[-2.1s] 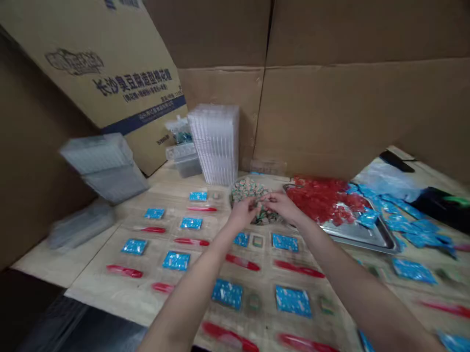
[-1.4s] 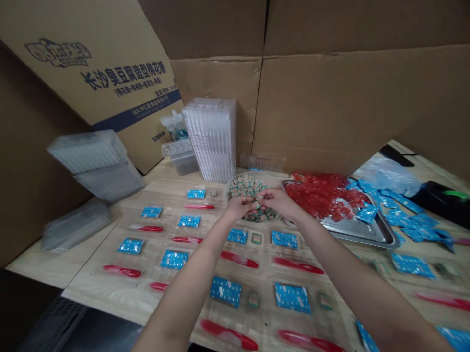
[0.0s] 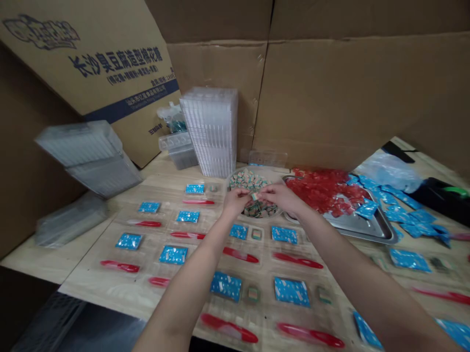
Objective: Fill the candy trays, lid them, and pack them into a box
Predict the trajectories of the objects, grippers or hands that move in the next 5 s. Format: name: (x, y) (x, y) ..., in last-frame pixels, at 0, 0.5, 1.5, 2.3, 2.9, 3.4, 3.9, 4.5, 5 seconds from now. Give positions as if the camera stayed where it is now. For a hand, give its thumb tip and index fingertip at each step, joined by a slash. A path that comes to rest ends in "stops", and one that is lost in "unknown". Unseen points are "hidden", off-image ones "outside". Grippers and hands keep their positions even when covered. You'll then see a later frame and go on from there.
small green-and-white sachet: (254, 197) (253, 197) (252, 198) (205, 208) (203, 215) hidden hidden (207, 214) (207, 214)
right hand: (256, 195)/(258, 200) (262, 203)/(264, 204) (255, 199)/(251, 196) (205, 211)/(209, 211) (207, 211)/(207, 212) (266, 198)/(264, 198) (257, 214)/(249, 205) (256, 190)/(252, 195) (256, 194)/(259, 196)

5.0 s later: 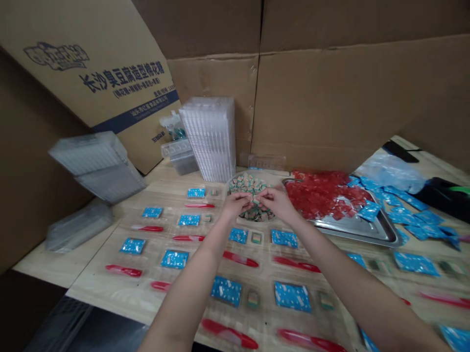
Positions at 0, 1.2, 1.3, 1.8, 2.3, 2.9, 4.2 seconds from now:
right hand: (255, 198)/(258, 200) (257, 197)/(261, 196) (258, 196)/(261, 196) (260, 193)/(263, 192) (254, 200)/(257, 198) (251, 198)/(255, 198) (251, 199)/(255, 202)

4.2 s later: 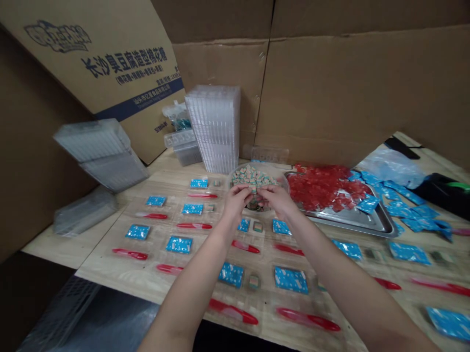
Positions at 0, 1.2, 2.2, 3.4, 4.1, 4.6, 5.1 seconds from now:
small green-and-white sachet: (254, 190) (253, 194) (242, 203) (198, 243) stops
left hand: (252, 188)/(248, 187) (253, 193)/(249, 193) (245, 202)/(240, 200) (175, 251)/(177, 243) (181, 250)/(188, 245) (183, 250)/(190, 245) (187, 248)/(193, 245)
right hand: (255, 189)/(258, 192) (258, 195)/(253, 190) (242, 203)/(240, 201) (200, 242)/(199, 245) (200, 246)/(200, 247) (199, 245)/(200, 246) (256, 199)/(253, 188)

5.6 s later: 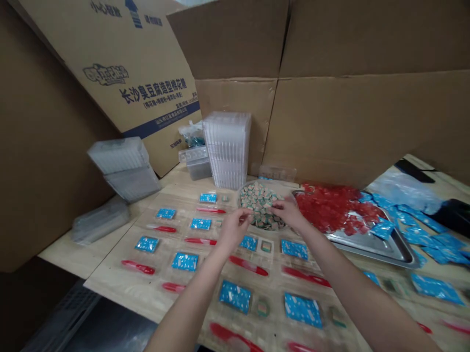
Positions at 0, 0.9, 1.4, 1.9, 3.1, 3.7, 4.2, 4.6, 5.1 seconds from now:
small green-and-white sachet: hidden (266, 205) (263, 210) (264, 206) (267, 205) (240, 208) (212, 216) (182, 209) (183, 213)
left hand: (251, 218)/(254, 213) (260, 199)/(262, 199) (264, 209)/(260, 205) (260, 206)/(259, 202) (266, 202)/(265, 202) unknown
right hand: (268, 208)/(269, 214) (266, 205)/(267, 204) (269, 199)/(271, 203) (265, 204)/(267, 206) (268, 206)/(266, 203) (242, 208)/(242, 207) (213, 216)/(211, 213) (179, 208)/(184, 207) (182, 211)/(185, 212)

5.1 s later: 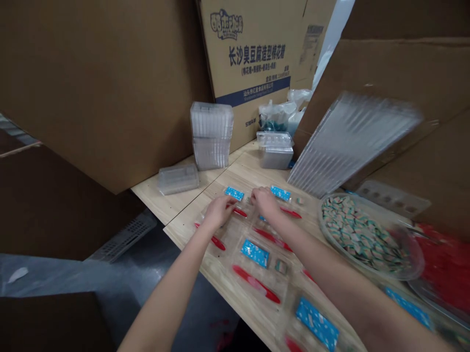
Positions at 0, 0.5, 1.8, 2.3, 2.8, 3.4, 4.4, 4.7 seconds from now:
small green-and-white sachet: hidden hidden (368, 245) (383, 243) (382, 239) (388, 238) (394, 245) (399, 248)
left hand: (234, 207)/(237, 203) (239, 203)/(245, 201) (368, 249)/(374, 248) (374, 237)/(368, 235) (369, 227)/(367, 228) (374, 236)/(373, 236) (379, 240)/(376, 237) (382, 242)/(381, 238)
right hand: (253, 198)/(253, 199) (260, 195)/(258, 196) (377, 259)/(365, 251) (394, 245)/(381, 240) (385, 240)/(378, 232) (393, 243)/(384, 227) (398, 245)/(387, 237) (405, 250)/(391, 241)

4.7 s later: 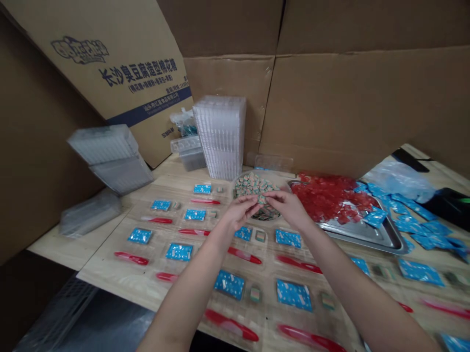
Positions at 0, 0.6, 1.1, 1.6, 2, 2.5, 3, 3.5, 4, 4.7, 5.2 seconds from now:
small green-and-white sachet: (261, 199) (265, 198) (262, 200) (261, 199) (261, 199) (255, 200) (207, 216) (153, 235) stops
left hand: (258, 199)/(257, 197) (261, 198)/(260, 196) (260, 198)/(259, 197) (261, 200)/(258, 196) (260, 199)/(256, 196) (255, 203)/(253, 198) (207, 220)/(205, 210) (129, 248)/(132, 238) (141, 245)/(148, 240) (150, 237)/(155, 237) (144, 242)/(153, 242)
right hand: (266, 199)/(261, 196) (269, 196)/(266, 193) (266, 200)/(264, 198) (263, 198)/(263, 199) (265, 197)/(261, 196) (257, 203)/(254, 199) (210, 213)/(212, 214) (155, 235)/(154, 238) (163, 231)/(163, 231) (164, 231)/(163, 235) (163, 239)/(162, 243)

